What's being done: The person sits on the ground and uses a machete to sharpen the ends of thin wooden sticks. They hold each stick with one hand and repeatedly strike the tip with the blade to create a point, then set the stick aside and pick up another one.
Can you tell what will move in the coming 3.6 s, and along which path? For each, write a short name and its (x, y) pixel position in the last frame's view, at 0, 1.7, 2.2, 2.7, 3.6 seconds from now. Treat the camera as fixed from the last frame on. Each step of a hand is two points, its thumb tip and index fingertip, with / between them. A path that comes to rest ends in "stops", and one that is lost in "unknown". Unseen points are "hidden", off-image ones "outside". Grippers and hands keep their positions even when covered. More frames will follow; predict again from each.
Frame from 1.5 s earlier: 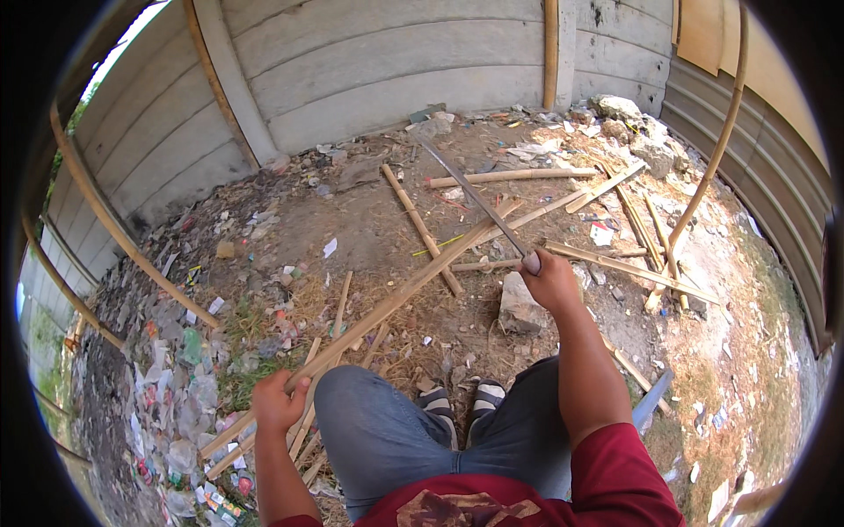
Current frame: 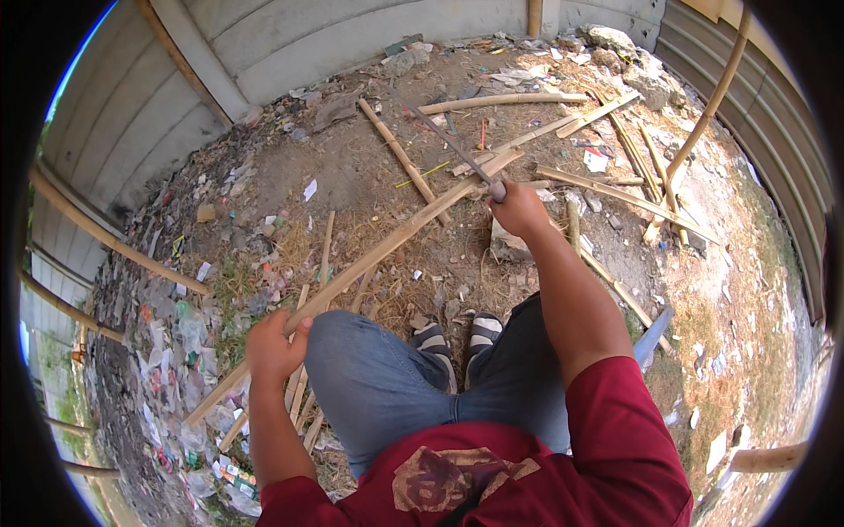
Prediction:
machete: (462, 154) (569, 171) (562, 164) (567, 156) (527, 159)
long split bamboo strip: (356, 270) (485, 205) (477, 207) (472, 200) (365, 192)
right hand: (493, 199)/(500, 196) (532, 166)/(525, 166) (524, 165)/(522, 167) (534, 151)/(525, 153) (512, 159)/(506, 165)

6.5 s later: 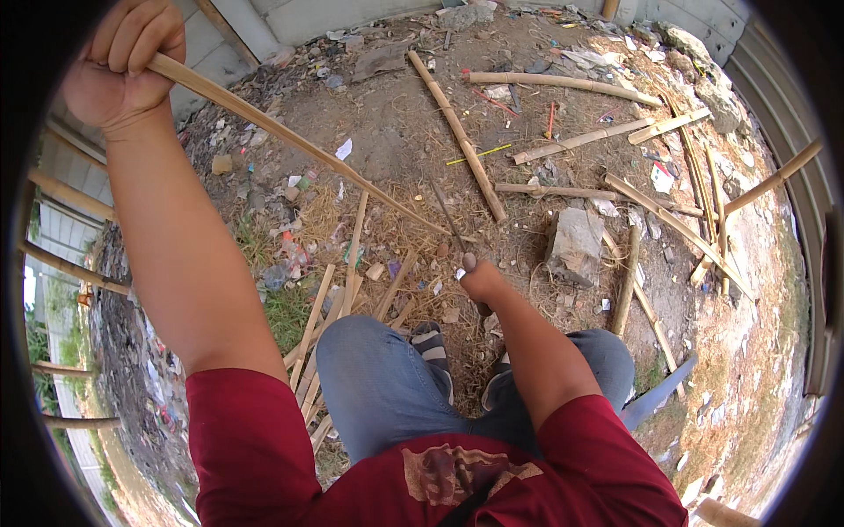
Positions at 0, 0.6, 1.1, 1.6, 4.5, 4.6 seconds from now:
machete: (455, 233) (454, 233) (442, 218) (358, 111) (306, 127) (305, 129)
long split bamboo strip: (323, 155) (291, 134) (289, 109) (315, 104) (278, 141) (270, 147)
right hand: (465, 275)/(471, 270) (450, 275)/(454, 273) (438, 268)/(444, 265) (385, 231)/(399, 222) (329, 234)/(343, 224) (337, 239)/(348, 226)

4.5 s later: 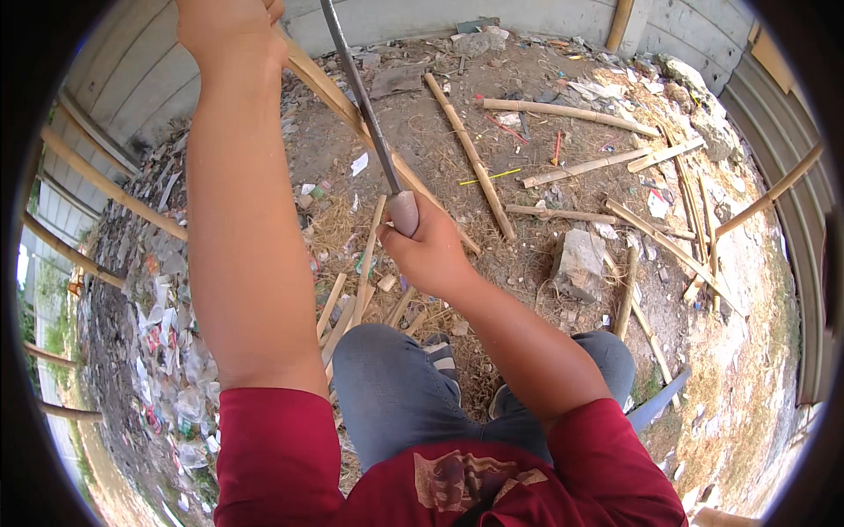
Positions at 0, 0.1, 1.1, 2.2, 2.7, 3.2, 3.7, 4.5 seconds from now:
machete: (371, 121) (366, 124) (369, 162) (436, 198) (452, 225) (446, 248) (397, 225) (412, 219)
long split bamboo strip: (359, 125) (355, 127) (352, 146) (364, 145) (369, 151) (352, 172) (336, 167) (319, 178)
left hand: outside outside outside outside outside (165, 25)/(202, 12) (158, 50)/(182, 36) (137, 88)/(159, 74)
right hand: (381, 228)/(394, 219) (385, 234)/(396, 223) (399, 266)/(404, 250) (441, 273)/(444, 260) (453, 283)/(460, 272) (444, 303)/(452, 294) (419, 296)/(425, 283) (416, 284)/(420, 277)

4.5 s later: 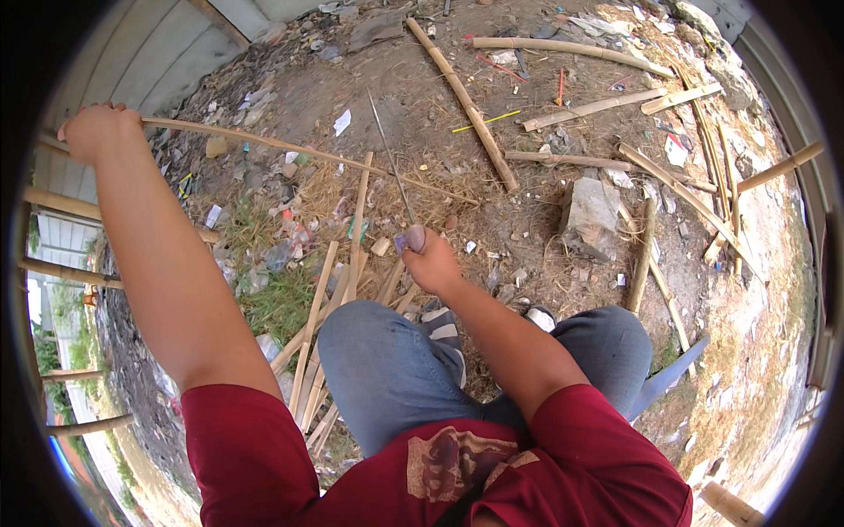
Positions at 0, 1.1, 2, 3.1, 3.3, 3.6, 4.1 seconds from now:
machete: (397, 178) (462, 230) (591, 186) (699, 209) (707, 218) (709, 232) (669, 263)
long split bamboo strip: (290, 148) (292, 156) (313, 323) (356, 288) stops
wide pale bamboo strip: (699, 206) (699, 206) (699, 206) (699, 206) (702, 208) (700, 220) (689, 228)
split bamboo strip: (699, 211) (699, 211) (699, 211) (699, 211) (700, 211) (699, 222) (691, 232)
left hand: (74, 127)/(92, 103) (60, 154)/(81, 127) (235, 421)/(227, 425) (302, 403)/(310, 409) (294, 389)/(297, 394) (298, 368)/(301, 370) (303, 389)/(306, 392)
right hand: (407, 250)/(412, 242) (457, 265)/(463, 263) (597, 224)/(604, 232) (700, 224)/(710, 235) (705, 227)/(714, 241) (716, 258)/(718, 252) (656, 310)/(665, 307)

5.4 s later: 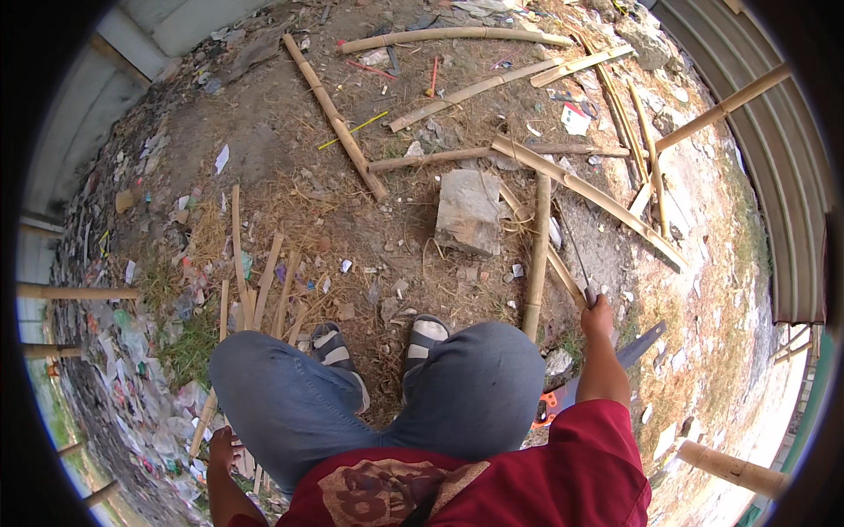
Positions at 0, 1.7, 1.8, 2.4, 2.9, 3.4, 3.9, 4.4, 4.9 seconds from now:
machete: (578, 258) (275, 75) (260, 72) (245, 138) (257, 188) (239, 175) (239, 197) (260, 224) (274, 221)
wide pale bamboo strip: (593, 195) (285, 133) (260, 139) (172, 208) (198, 194) (191, 207) stops
right hand: (589, 308)/(595, 302) (366, 167)/(373, 151) (359, 175)/(366, 161) (322, 224)/(332, 206) (277, 277)/(300, 257) (269, 285)/(290, 261) (280, 292)/(288, 266) (297, 292)/(305, 276) (305, 289)/(313, 275)

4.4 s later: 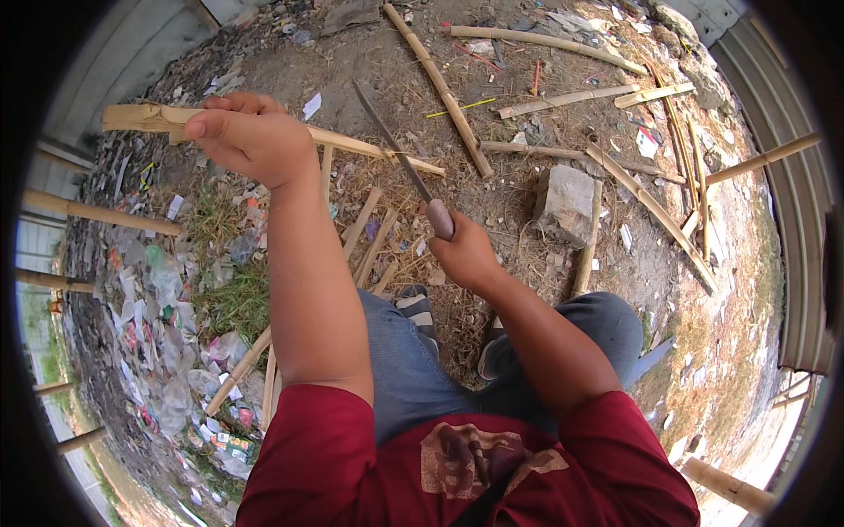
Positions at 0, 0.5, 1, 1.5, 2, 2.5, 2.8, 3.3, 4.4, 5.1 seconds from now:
machete: (407, 165) (412, 167) (422, 180) (405, 184) (436, 202) (438, 201) (407, 187) (445, 207) (526, 90) (468, 95)
wide pale bamboo strip: (314, 136) (311, 133) (304, 135) (308, 160) (308, 152) (305, 157) (305, 156) (299, 154) (324, 112) (346, 113)
left hand: (179, 129)/(214, 94) (179, 128)/(223, 101) (166, 139)/(213, 109) (163, 151)/(209, 129) (166, 135)/(201, 109) (161, 147)/(208, 126) (158, 150)/(208, 132) (148, 166)/(191, 139) (119, 250)/(144, 207) (104, 241)/(136, 195)
right hand: (437, 239)/(443, 226) (435, 240)/(441, 229) (438, 249)/(446, 236) (428, 266)/(435, 249) (446, 260)/(454, 247) (448, 263)/(456, 251) (427, 264)/(436, 250) (447, 260)/(457, 253) (556, 171)/(562, 157) (534, 172)/(539, 158)

